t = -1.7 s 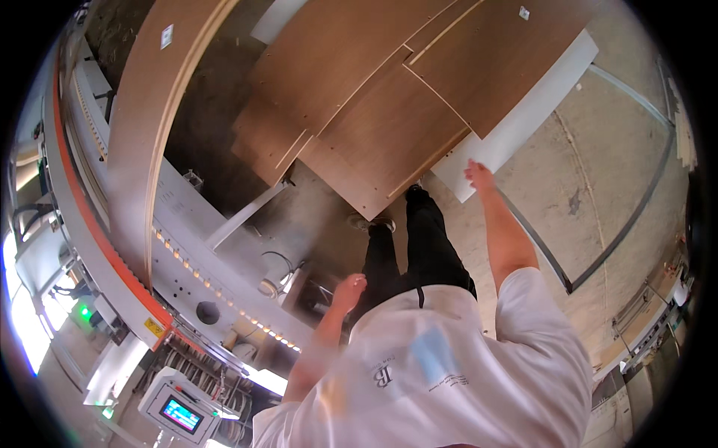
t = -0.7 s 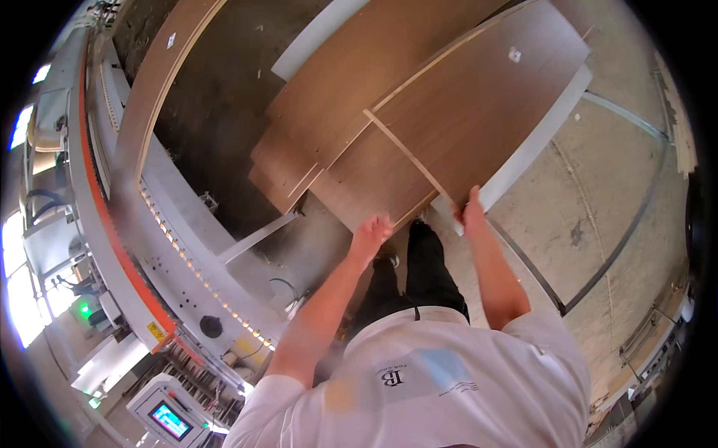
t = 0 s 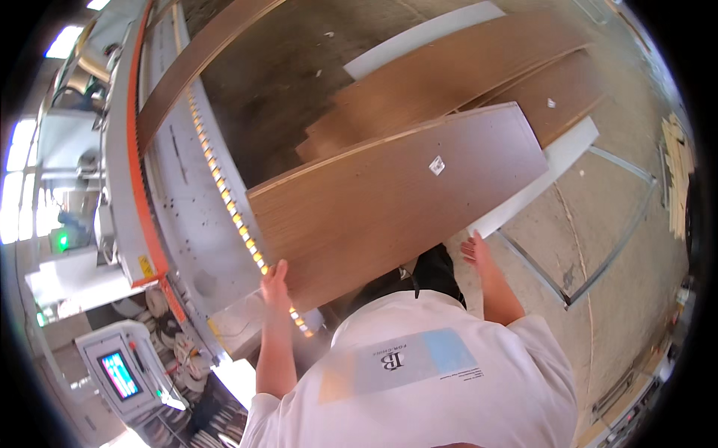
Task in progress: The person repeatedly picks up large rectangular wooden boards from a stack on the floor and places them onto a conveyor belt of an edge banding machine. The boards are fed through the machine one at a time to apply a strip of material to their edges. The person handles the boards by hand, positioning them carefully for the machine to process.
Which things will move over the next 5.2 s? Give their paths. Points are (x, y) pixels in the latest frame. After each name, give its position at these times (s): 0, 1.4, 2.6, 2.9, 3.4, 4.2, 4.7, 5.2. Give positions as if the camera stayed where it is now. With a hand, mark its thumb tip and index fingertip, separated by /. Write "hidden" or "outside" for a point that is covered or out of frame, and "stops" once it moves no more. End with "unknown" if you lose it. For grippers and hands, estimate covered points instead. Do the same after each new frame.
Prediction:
brown wooden board with white label: (404, 196) (325, 247) (234, 285) (231, 260) (197, 140) stops
metal air blow gun: hidden hidden (175, 373) (175, 373) (175, 373) (180, 326) (220, 251) (363, 254)
left hand: (282, 261)/(286, 265) (282, 314)/(265, 305) (229, 316)/(219, 317) (218, 300)/(209, 301) (194, 357)/(197, 363) (183, 329)/(178, 329) (224, 269)/(215, 269) (353, 273)/(345, 264)
right hand: (475, 230)/(468, 239) (504, 196)/(494, 200) (385, 228)/(389, 235) (367, 200)/(379, 206) (375, 182)/(393, 176) (397, 230)/(403, 218) (467, 254)/(471, 250) (483, 273)/(482, 274)

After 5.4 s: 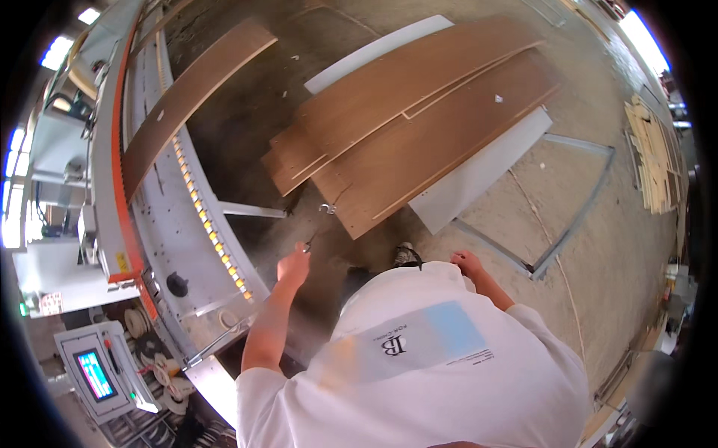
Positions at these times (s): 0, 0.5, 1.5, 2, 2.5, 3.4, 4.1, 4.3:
metal air blow gun: (314, 233) (330, 231) (314, 301) (174, 386) (146, 384) hidden hidden hidden
long wide brown wooden board: (404, 82) (404, 82) (404, 82) (404, 82) (404, 82) (404, 82) (404, 82) (396, 100)
left hand: (309, 255)/(301, 249) (321, 255)/(312, 247) (306, 323)/(299, 312) (198, 367)/(194, 362) (154, 371)/(154, 375) (225, 238)/(229, 235) (331, 170)/(332, 173) (336, 162)/(332, 167)
right hand: (451, 257)/(454, 265) (460, 260)/(459, 262) (409, 217)/(408, 222) (329, 246)/(342, 250) (358, 244)/(368, 244) (385, 227)/(389, 231) (422, 317)/(420, 323) (417, 324)/(414, 330)

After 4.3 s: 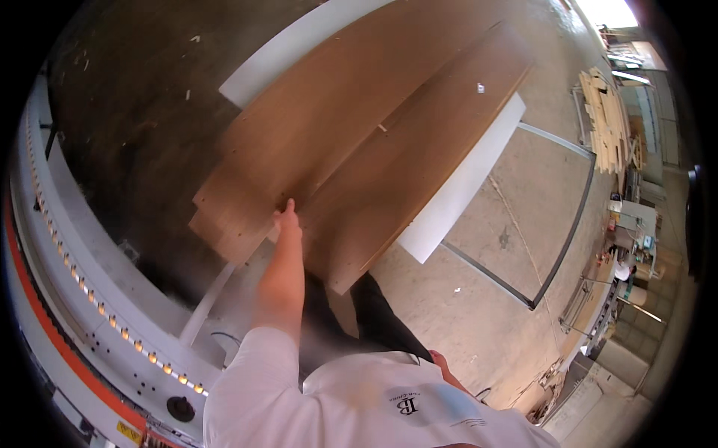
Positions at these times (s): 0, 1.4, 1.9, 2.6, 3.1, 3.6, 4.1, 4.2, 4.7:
long wide brown wooden board: (353, 92) (407, 149) (340, 224) (291, 331) (294, 290) (285, 298) (258, 307) (252, 304) (243, 300)
left hand: (291, 199)/(286, 204) (353, 279)/(342, 275) (293, 392)/(284, 385) (253, 444)/outside (278, 428)/(262, 438) (274, 430)/(258, 437) (240, 437)/(228, 440) (235, 438)/(224, 441) (229, 437)/(219, 440)
right hand: (426, 351)/(422, 354) (436, 225)/(435, 225) (428, 223)/(419, 225) (375, 298)/(378, 296) (414, 190)/(404, 194) (444, 196)/(432, 193) (445, 216)/(432, 216) (439, 219)/(427, 220) (410, 226)/(401, 228)

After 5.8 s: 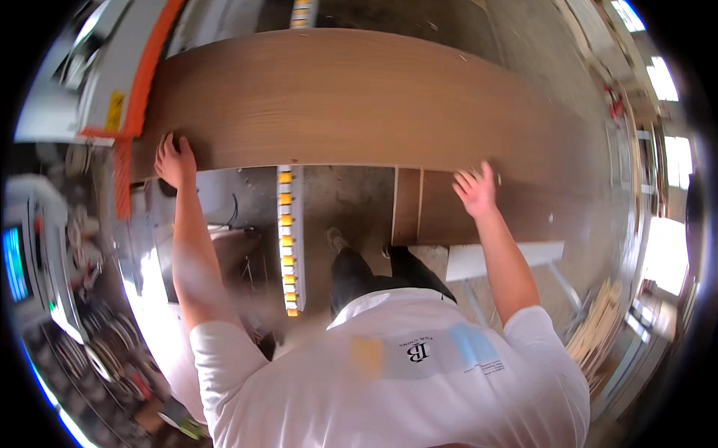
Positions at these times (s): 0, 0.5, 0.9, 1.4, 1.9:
long wide brown wooden board: (353, 101) outside stops
long brown wooden board: (487, 139) (487, 139) (474, 143) (485, 168) (497, 177)
left hand: (183, 137)/(171, 133) (440, 219)/(440, 209) (375, 150)/(359, 146) (384, 148)/(374, 150) (386, 186)/(377, 187)
right hand: (486, 163)/(470, 168) (442, 221)/(420, 221) (466, 305)/(459, 306) (436, 331)/(433, 332) (441, 295)/(437, 296)

